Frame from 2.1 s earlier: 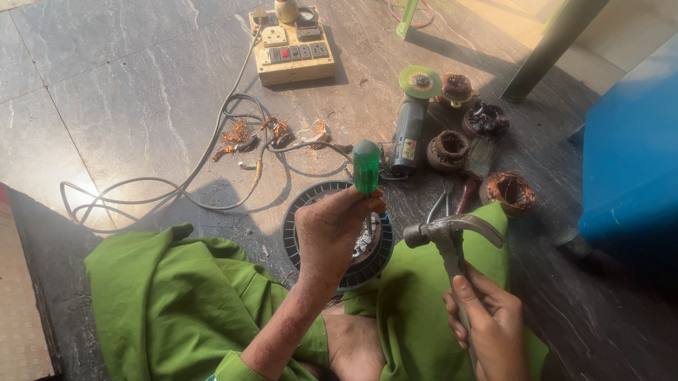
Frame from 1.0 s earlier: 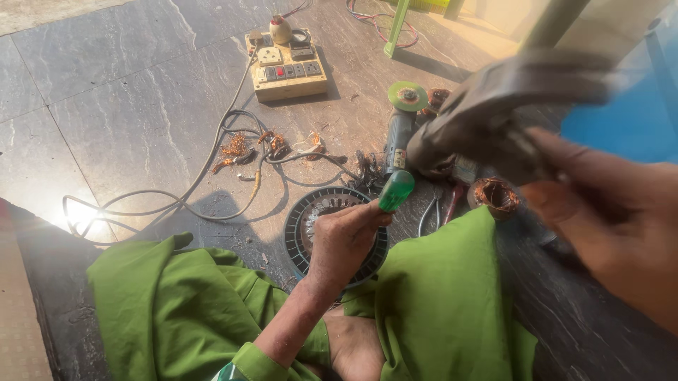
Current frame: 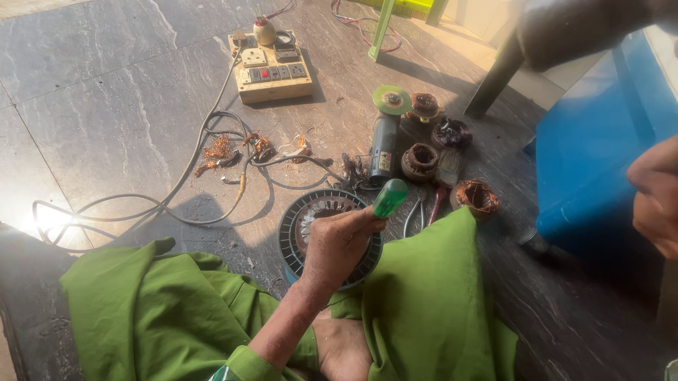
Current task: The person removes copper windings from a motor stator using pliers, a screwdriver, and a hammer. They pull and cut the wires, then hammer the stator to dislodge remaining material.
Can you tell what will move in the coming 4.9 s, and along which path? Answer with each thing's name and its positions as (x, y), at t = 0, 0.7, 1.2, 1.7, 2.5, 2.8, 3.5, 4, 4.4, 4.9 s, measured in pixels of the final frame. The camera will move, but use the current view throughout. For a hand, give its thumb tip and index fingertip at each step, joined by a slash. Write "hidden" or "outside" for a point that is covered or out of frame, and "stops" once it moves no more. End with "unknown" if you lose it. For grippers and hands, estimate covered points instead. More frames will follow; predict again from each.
steel claw hammer: (636, 53) (441, 236) (430, 211) (393, 231) (432, 199) (464, 221) (450, 231) (445, 231) (451, 219) (485, 175)
green-handled screwdriver: (380, 211) (378, 233) (368, 241) (372, 240) (340, 220) (341, 223) (349, 218) (353, 216) (356, 211) (363, 210)
left hand: (373, 224)/(384, 206) (372, 244)/(382, 224) (360, 247)/(369, 231) (365, 247)/(373, 236) (352, 228)/(353, 218) (348, 234)/(350, 217) (354, 229)/(353, 212) (358, 226)/(357, 206) (360, 222)/(361, 204) (365, 219)/(367, 201)
right hand: (575, 170)/(573, 118) (445, 253)/(438, 230) (427, 229)/(426, 202) (394, 255)/(394, 228) (428, 219)/(426, 187) (467, 242)/(459, 210) (452, 250)/(445, 222) (448, 250)/(441, 222) (455, 240)/(448, 206) (485, 204)/(484, 151)

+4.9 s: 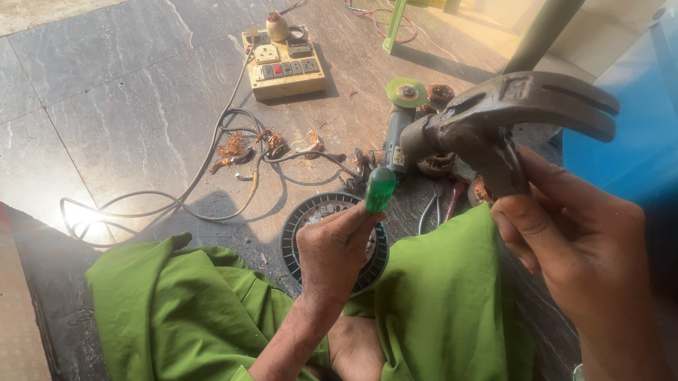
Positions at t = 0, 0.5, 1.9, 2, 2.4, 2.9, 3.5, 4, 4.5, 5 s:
steel claw hammer: (503, 169) (518, 162) (595, 102) (475, 160) (481, 165) (570, 108) (578, 113) (559, 133) (666, 44) (479, 208)
green-handled screwdriver: (375, 206) (377, 201) (386, 206) (389, 213) (391, 208) (401, 209) (400, 206) (407, 210) (406, 209) (400, 212)
left hand: (378, 216)/(380, 197) (380, 212)/(381, 196) (382, 217)/(390, 202) (383, 218)/(391, 203) (386, 219)/(395, 202) (391, 219)/(407, 203) (394, 215)/(406, 201) (397, 216)/(414, 201) (398, 222)/(413, 205) (395, 224)/(407, 203)
right hand: (502, 200)/(502, 143) (522, 191)/(520, 138) (516, 201)/(510, 143) (513, 205)/(505, 152) (499, 203)/(493, 145) (554, 157)/(551, 104) (543, 184)/(538, 130) (555, 174)/(556, 126) (636, 151)/(626, 110) (482, 201)/(467, 183)

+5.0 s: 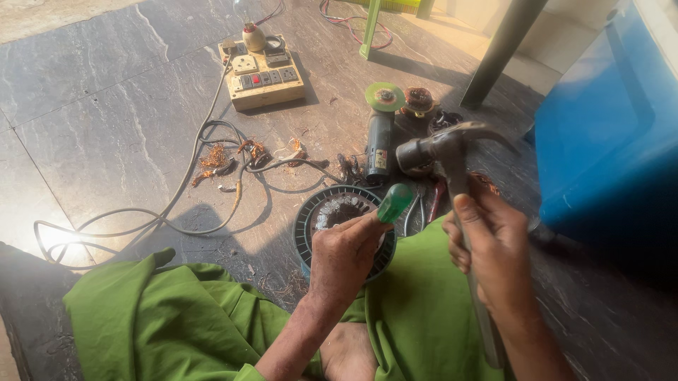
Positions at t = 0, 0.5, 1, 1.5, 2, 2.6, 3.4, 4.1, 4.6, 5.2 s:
steel claw hammer: (462, 206) (440, 247) (389, 261) (404, 273) (367, 270) (370, 269) (463, 173) (496, 150) (529, 158) (463, 166)
green-handled screwdriver: (386, 215) (348, 243) (309, 232) (303, 232) (299, 230) (317, 217) (355, 213) (364, 207) stops
left hand: (382, 226)/(392, 205) (353, 252)/(357, 238) (325, 236)/(322, 223) (317, 241)/(314, 229) (315, 238)/(312, 226) (323, 228)/(326, 211) (348, 231)/(359, 210) (354, 219)/(368, 200) (354, 226)/(365, 209) (361, 227)/(373, 209)
right hand: (463, 199)/(448, 183) (433, 262)/(438, 228) (388, 271)/(395, 243) (386, 281)/(390, 264) (352, 274)/(353, 266) (353, 272)/(353, 257) (474, 196)/(458, 161) (471, 191)/(462, 116) (499, 204)/(499, 125) (467, 213)/(455, 143)

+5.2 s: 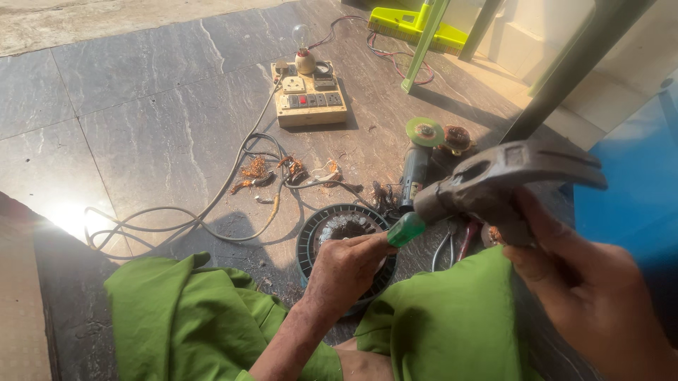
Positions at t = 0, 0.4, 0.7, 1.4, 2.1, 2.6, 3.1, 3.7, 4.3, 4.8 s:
steel claw hammer: (506, 212) (503, 208) (622, 165) (423, 215) (632, 184) outside (469, 257) (398, 233) (368, 256) (368, 256)
green-handled screwdriver: (394, 238) (403, 237) (398, 239) (382, 232) (385, 234) (389, 231) (390, 240) (373, 276) (410, 259) (365, 205)
steel motor stator with cut windings: (344, 233) (344, 233) (344, 233) (344, 233) (344, 233) (344, 233) (344, 233) (344, 233) (363, 254) (325, 229)
left hand: (388, 255)/(403, 239) (395, 251)/(409, 236) (390, 253)/(404, 241) (375, 245)/(390, 231) (378, 246)/(390, 233) (382, 244)/(394, 230) (386, 252)/(396, 234) (360, 289)/(379, 265) (364, 255)/(365, 214) (339, 219)/(340, 192)
right hand: (505, 258)/(501, 188) (495, 245)/(488, 179) (540, 229)/(552, 160) (423, 259)/(425, 212) (552, 254)/(566, 182) (577, 221)/(561, 203) (471, 219)/(465, 210) (375, 221)/(399, 228) (367, 255)/(372, 272) (332, 195)/(344, 216)

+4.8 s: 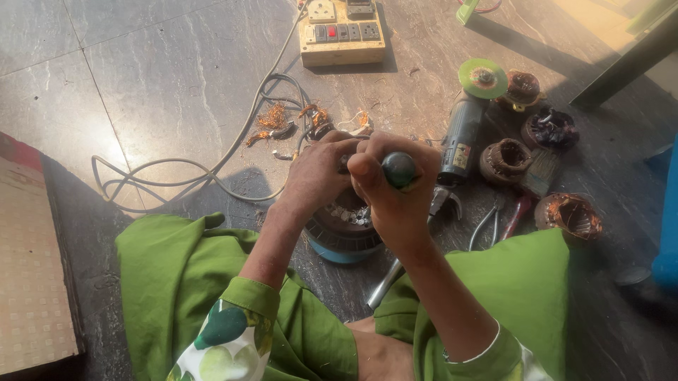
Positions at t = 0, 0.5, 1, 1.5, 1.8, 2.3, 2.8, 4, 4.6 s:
green-handled screwdriver: (396, 176) (442, 256) (396, 155) (439, 116) (459, 206) (416, 236) (430, 161) (396, 149) (392, 160)
steel motor stator with cut windings: (347, 196) (365, 198) (366, 193) (370, 197) (370, 192) (357, 184) (355, 164) (339, 151) (360, 188)
left hand: (365, 180)/(368, 148) (371, 193)/(380, 165) (374, 178)/(381, 154) (378, 182)/(387, 160) (378, 185)/(385, 156) (381, 241)/(374, 188) (372, 197)/(363, 172) (336, 132)/(338, 138) (355, 143)/(357, 162)
right hand: (357, 163)/(369, 185) (397, 250)/(408, 256) (384, 141)/(390, 115) (461, 74)/(474, 61) (500, 200)/(514, 192) (452, 219)/(444, 220) (462, 142)/(467, 144) (397, 117)/(397, 107) (395, 130)/(398, 120)

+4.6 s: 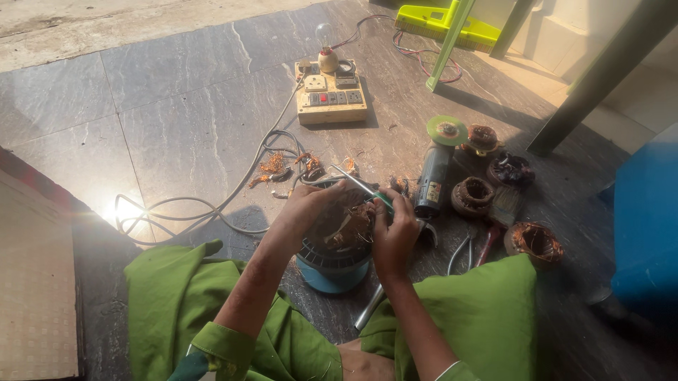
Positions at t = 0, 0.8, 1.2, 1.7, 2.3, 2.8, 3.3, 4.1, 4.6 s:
green-handled screwdriver: (373, 194) (432, 214) (410, 224) (411, 213) (390, 175) (444, 215) (420, 208) (426, 210) (430, 212)
steel motor stator with cut windings: (345, 215) (348, 218) (350, 220) (368, 226) (373, 235) (382, 267) (374, 249) (380, 270) (394, 267)
left hand: (345, 184)/(347, 202) (321, 183)/(335, 209) (330, 183)/(341, 204) (347, 188)/(358, 216) (355, 193)/(357, 223) (370, 225)/(368, 255) (355, 205)/(363, 236) (374, 215)/(379, 241) (387, 229)/(384, 256)
right hand: (374, 168)/(377, 161) (415, 232)/(415, 205) (434, 242)/(414, 221) (460, 219)/(423, 206) (368, 165)/(413, 142) (429, 178)/(458, 186) (426, 181)/(428, 181) (407, 203)/(430, 211) (428, 170)/(441, 177)

